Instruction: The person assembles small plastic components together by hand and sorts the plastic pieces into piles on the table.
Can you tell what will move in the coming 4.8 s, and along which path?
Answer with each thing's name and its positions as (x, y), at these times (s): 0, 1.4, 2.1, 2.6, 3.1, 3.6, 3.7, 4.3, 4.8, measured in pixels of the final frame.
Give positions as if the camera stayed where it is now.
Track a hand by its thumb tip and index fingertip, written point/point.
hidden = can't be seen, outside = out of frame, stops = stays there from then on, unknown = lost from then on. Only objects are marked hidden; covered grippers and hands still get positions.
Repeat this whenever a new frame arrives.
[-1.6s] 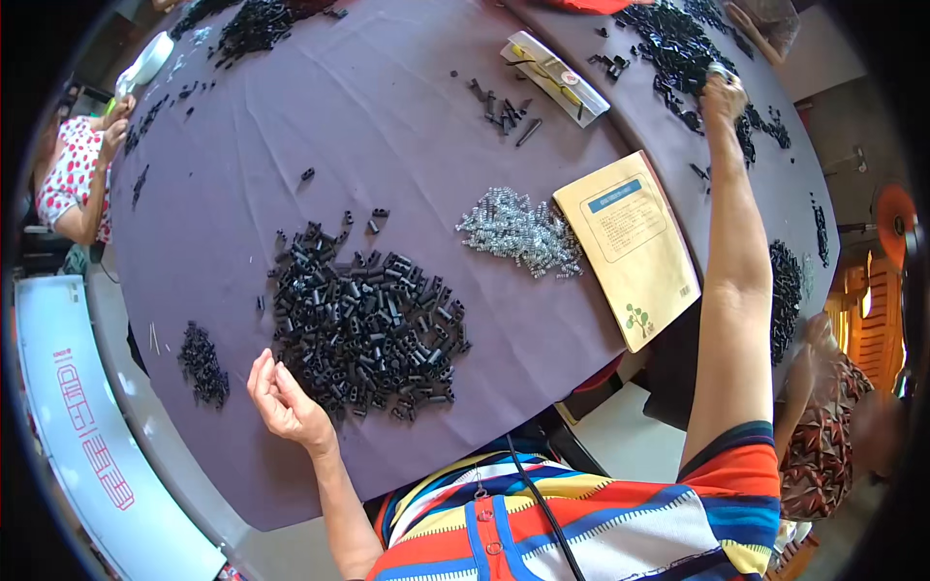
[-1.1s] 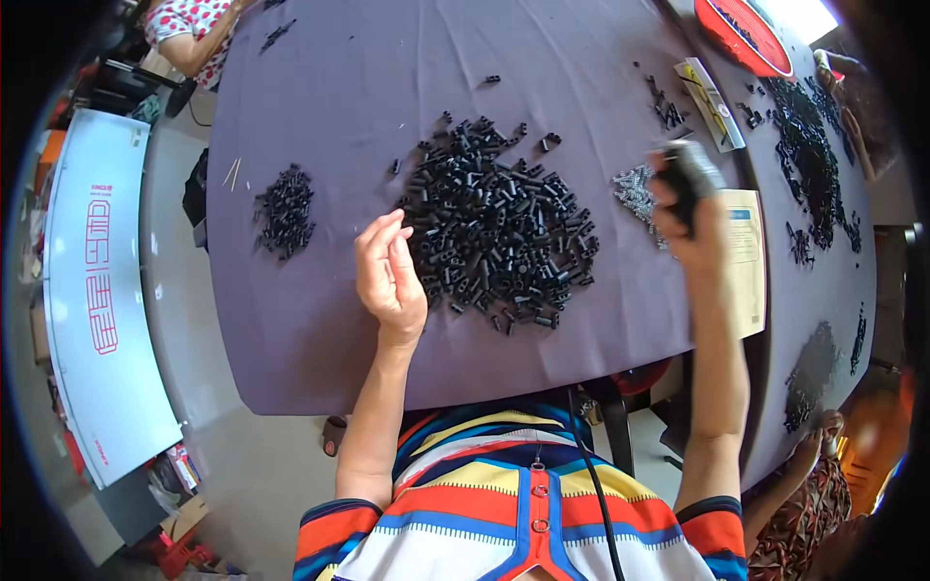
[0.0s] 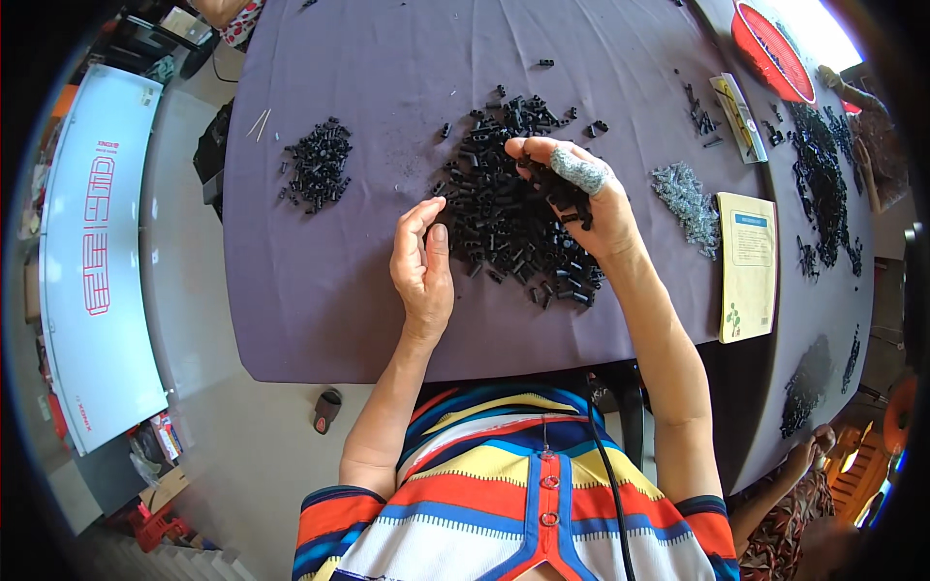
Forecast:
left hand: (439, 225)/(438, 204) (418, 226)/(416, 205) (405, 264)/(403, 249) (417, 267)/(416, 254) (432, 263)/(413, 230) (430, 253)/(422, 230) (434, 253)/(425, 227) (484, 92)/(495, 88) (495, 87)/(497, 83)
right hand: (558, 152)/(526, 141) (671, 299)/(670, 280) (699, 263)/(699, 242) (700, 259)/(700, 249) (695, 289)/(693, 261) (656, 304)/(648, 272) (652, 305)/(646, 275) (651, 308)/(645, 278) (652, 314)/(643, 279)

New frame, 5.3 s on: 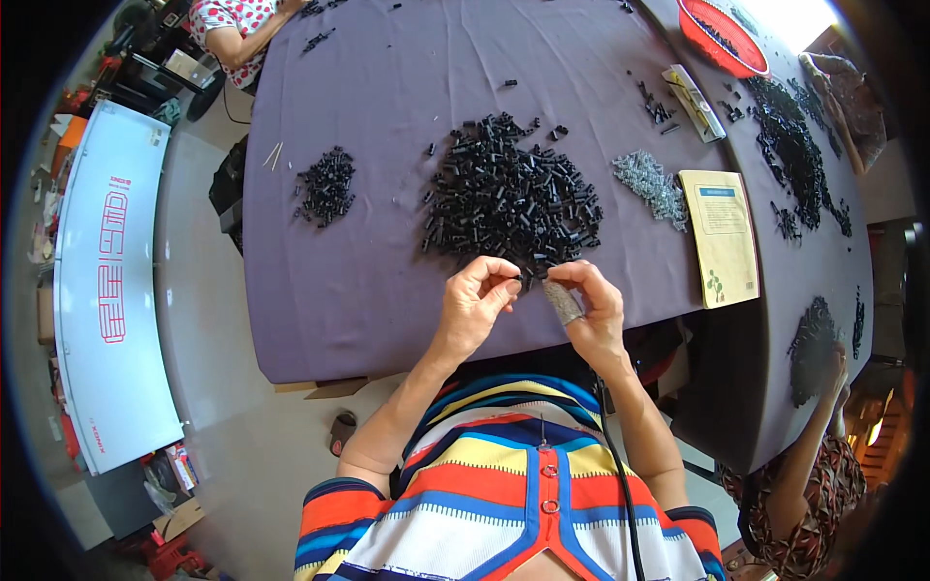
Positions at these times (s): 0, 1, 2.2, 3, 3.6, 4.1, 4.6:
small black plastic tube: (519, 276) (521, 307) hidden (505, 292) (497, 326) (435, 307) (454, 288)
small black plastic insert: hidden hidden (472, 291) (472, 291) (472, 291) (485, 282) (500, 270)
left hand: (516, 279)/(515, 272) (518, 306)/(522, 302) (465, 273)/(459, 270) (497, 293)/(499, 278) (490, 325)/(493, 312) (428, 305)/(431, 296) (451, 286)/(453, 274)
right hand: (558, 299)/(555, 274) (548, 321)/(536, 301) (563, 313)/(551, 292) (532, 317)/(525, 296) (518, 334)/(513, 324) (484, 302)/(471, 284) (505, 281)/(504, 273)

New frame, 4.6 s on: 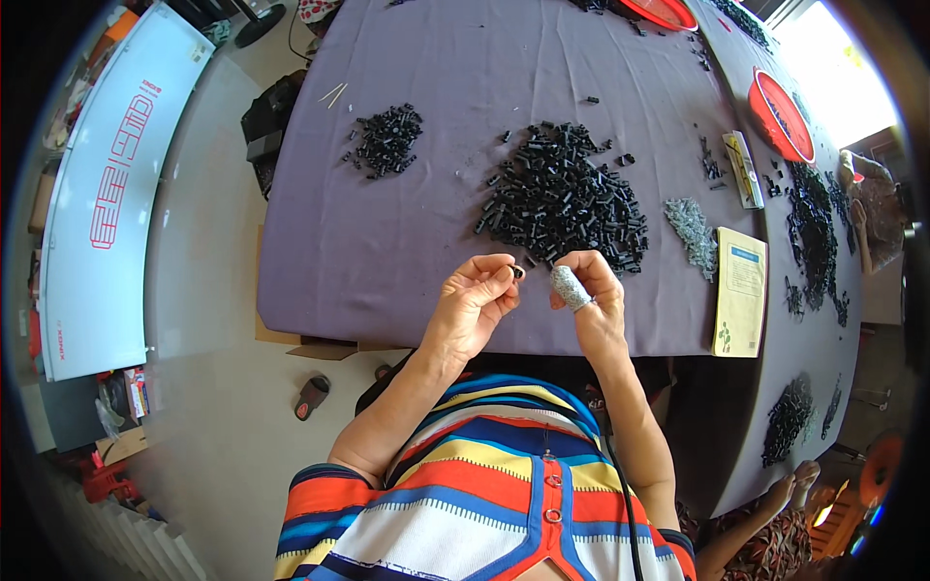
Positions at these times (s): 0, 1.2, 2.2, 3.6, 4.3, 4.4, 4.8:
small black plastic tube: (516, 272) (560, 275) (560, 282) (495, 276) hidden hidden hidden
small black plastic insert: (554, 267) (567, 282) (564, 296) hidden hidden hidden hidden
left hand: (503, 270)/(507, 258) (545, 278)/(551, 260) (552, 284)/(546, 248) (491, 279)/(488, 268) (369, 256)/(372, 242) (364, 257)/(366, 241) (360, 256)/(360, 243)
right hand: (555, 279)/(556, 271) (574, 304)/(578, 289) (551, 313)/(568, 270) (543, 315)/(550, 281) (610, 307)/(610, 292) (605, 307)/(609, 294) (682, 296)/(690, 282)

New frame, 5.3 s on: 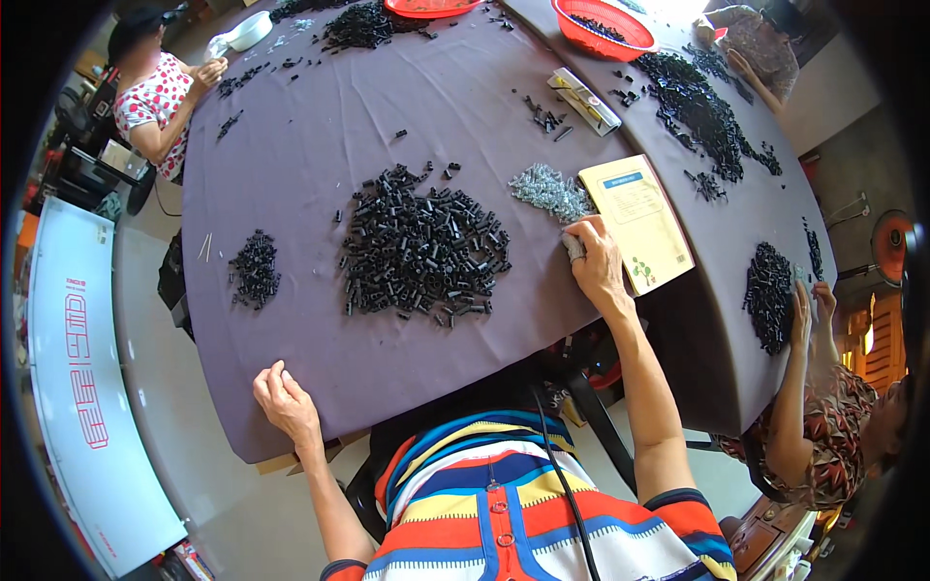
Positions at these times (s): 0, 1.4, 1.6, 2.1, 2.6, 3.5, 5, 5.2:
small black plastic tube: hidden hidden (353, 301) (356, 315) (358, 316) (443, 364) (423, 352) (414, 348)
left hand: (284, 373)/(279, 363) (342, 324)/(337, 319) (355, 301)/(348, 295) (363, 315)/(358, 310) (368, 320)/(362, 310) (447, 368)/(439, 361) (426, 357)/(421, 352) (416, 354)/(412, 349)
right hand: (578, 245)/(574, 229) (550, 255)/(553, 248) (525, 276)/(526, 268) (526, 279)/(520, 268) (529, 282)/(518, 271) (477, 366)/(457, 361) (461, 353)/(449, 347) (460, 314)/(447, 309)

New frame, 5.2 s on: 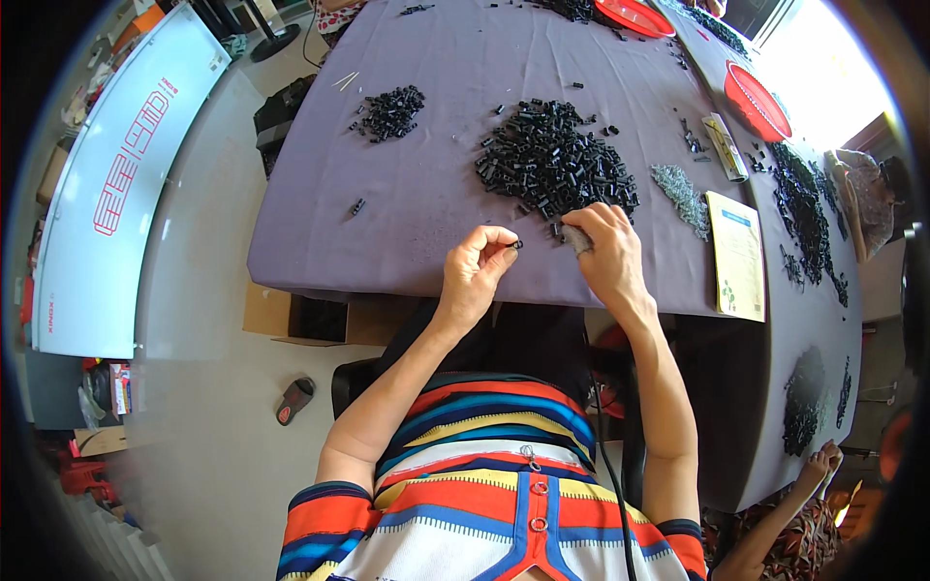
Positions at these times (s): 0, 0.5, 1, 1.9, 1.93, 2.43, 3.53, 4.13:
small black plastic tube: (516, 244) (521, 245) (522, 247) (539, 263) (539, 263) (540, 265) (547, 287) (558, 288)
small black plastic insert: hidden hidden (561, 234) (549, 268) (548, 268) (545, 272) (549, 295) hidden
left hand: (515, 251)/(514, 244) (519, 252)/(519, 241) (522, 253)/(524, 243) (537, 266)/(541, 252) (535, 265)/(539, 250) (534, 266)/(538, 252) (540, 279)/(540, 251) (546, 281)/(550, 256)
right hand: (575, 237)/(569, 223) (559, 229)/(556, 225) (571, 247)/(565, 225) (556, 287)/(556, 269) (556, 287)/(556, 269) (557, 291)/(555, 272) (530, 308)/(546, 279) (535, 308)/(551, 278)

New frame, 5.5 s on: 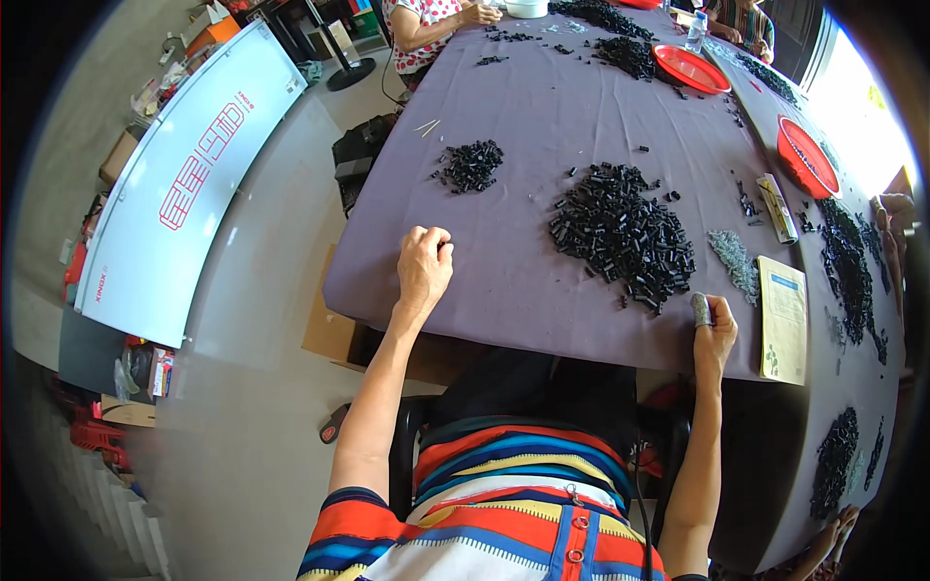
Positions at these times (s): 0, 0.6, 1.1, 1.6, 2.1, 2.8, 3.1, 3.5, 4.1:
left hand: (447, 247)/(445, 242) (451, 212)/(449, 208) (479, 204)/(487, 186) (465, 204)/(474, 199) (454, 197)/(474, 185) (465, 173)/(480, 163) (465, 190)/(486, 180) (475, 178)/(497, 166) (484, 213)/(508, 201)
right hand: (698, 303)/(700, 303) (700, 304)/(702, 305) (716, 257)/(715, 256) (725, 268)/(723, 261) stops

